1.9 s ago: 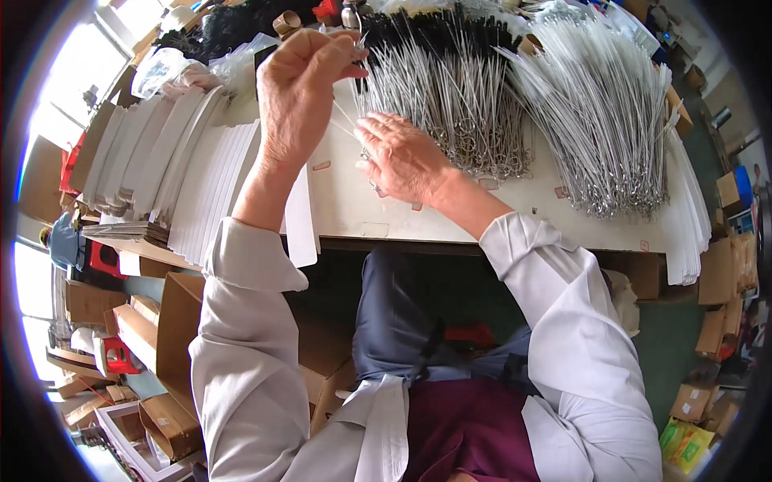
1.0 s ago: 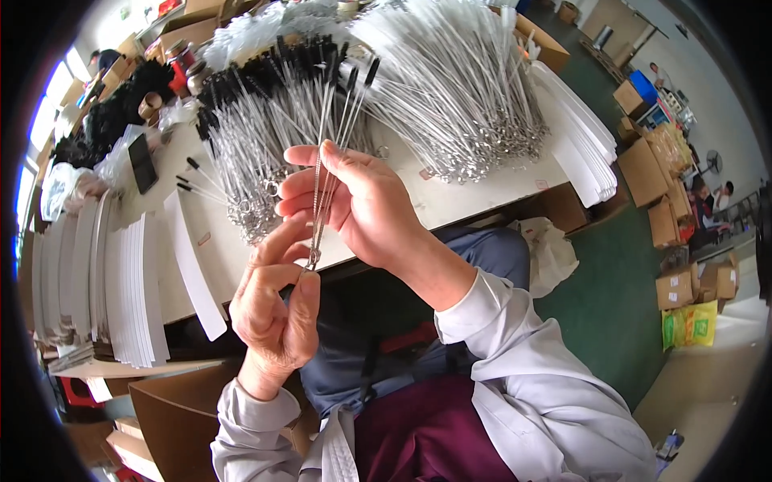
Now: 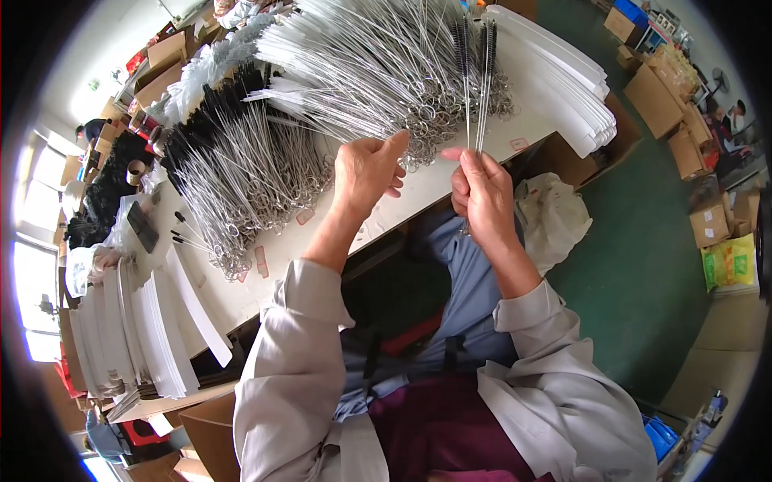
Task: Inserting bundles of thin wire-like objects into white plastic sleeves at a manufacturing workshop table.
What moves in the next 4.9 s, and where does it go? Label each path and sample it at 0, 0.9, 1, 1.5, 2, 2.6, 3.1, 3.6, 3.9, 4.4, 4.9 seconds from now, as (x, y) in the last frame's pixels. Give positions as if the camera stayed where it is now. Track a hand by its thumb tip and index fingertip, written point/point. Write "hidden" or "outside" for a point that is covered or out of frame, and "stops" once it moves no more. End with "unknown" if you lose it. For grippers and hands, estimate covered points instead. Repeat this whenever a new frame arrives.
bunch of black-bristled wire brushes: (474, 124) (397, 85) (375, 85) (355, 80) (354, 77) (368, 58) (363, 59) (332, 106) (281, 277) (338, 289) (339, 274)
bunch of white-bristled wire brushes: hidden hidden hidden (309, 117) (303, 116) (236, 111) (151, 170) (293, 252) (325, 295) (347, 315) (339, 311)
left hand: (402, 140)/(397, 159) (372, 158)/(383, 151) (373, 153)/(388, 144) (381, 124)/(388, 136) (366, 114)/(383, 126) (239, 120)/(258, 122) (159, 200)/(179, 206) (270, 304)/(277, 327) (307, 328)/(309, 345) (283, 315)/(301, 307) (270, 300)/(279, 308)
right hand: (468, 150)/(445, 155) (405, 127)/(414, 125) (389, 115)/(403, 107) (366, 103)/(382, 98) (367, 108)/(384, 91) (367, 87)/(389, 83) (367, 88)/(389, 83) (345, 98)/(356, 114) (317, 267)/(335, 264) (366, 303)/(382, 322) (367, 299)/(379, 315)

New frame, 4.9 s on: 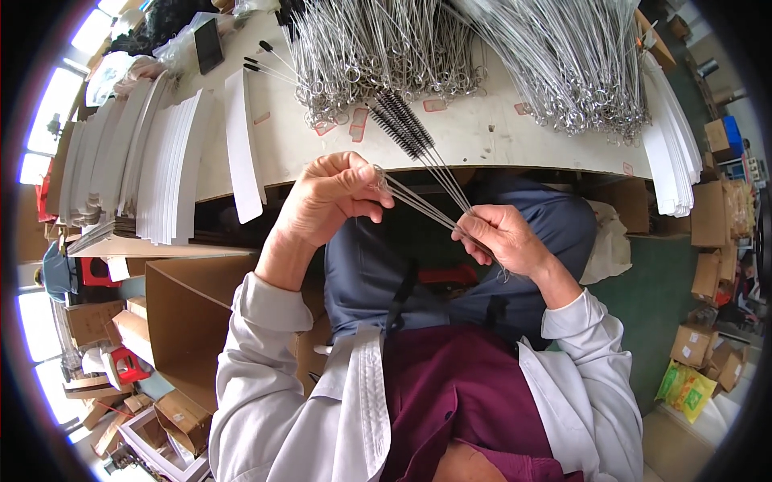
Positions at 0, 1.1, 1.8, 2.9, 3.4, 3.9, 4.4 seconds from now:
bunch of black-bristled wire brushes: (444, 178) (432, 196) (431, 209) (410, 199) (408, 209) (386, 233) (390, 218)
bunch of white-bristled wire brushes: (434, 214) (422, 204) (425, 212) (407, 199) (407, 209) (383, 238) (396, 224)
long white packaging sleeve: (241, 147) (241, 147) (241, 147) (241, 147) (225, 157) (247, 143) (261, 153)
left hand: (368, 164)/(369, 179) (354, 130)/(351, 139) (384, 186)/(384, 172) (254, 151)/(219, 166) (225, 157)/(235, 170) (275, 140)/(285, 136) (296, 146)/(308, 139)
right hand: (462, 217)/(459, 240) (461, 236)/(442, 246) (462, 246)/(447, 270) (436, 220)/(426, 222) (433, 230)/(424, 233) (417, 254)/(414, 244) (432, 238)/(430, 229)

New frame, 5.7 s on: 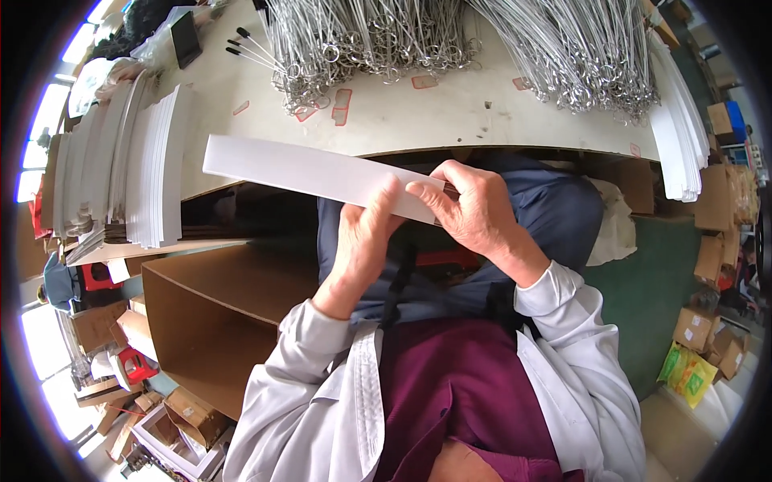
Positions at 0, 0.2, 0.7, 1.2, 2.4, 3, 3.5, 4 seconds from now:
long white packaging sleeve: (326, 176) (338, 192) (353, 233) (364, 237) (413, 228) (412, 232) (410, 238) (414, 241)
left hand: (382, 183)/(401, 187) (404, 260)/(399, 237) (375, 238)/(381, 189) (388, 242)/(386, 196) (417, 253)/(395, 213) (428, 252)/(404, 201) (432, 250)/(409, 207) (435, 251)/(414, 216)
right hand: (406, 192)/(437, 189) (419, 199)/(448, 196) (446, 189)/(450, 186) (448, 186)/(448, 180) (427, 226)/(436, 191) (442, 223)/(421, 218) (431, 240)/(417, 236) (429, 232)/(431, 226)

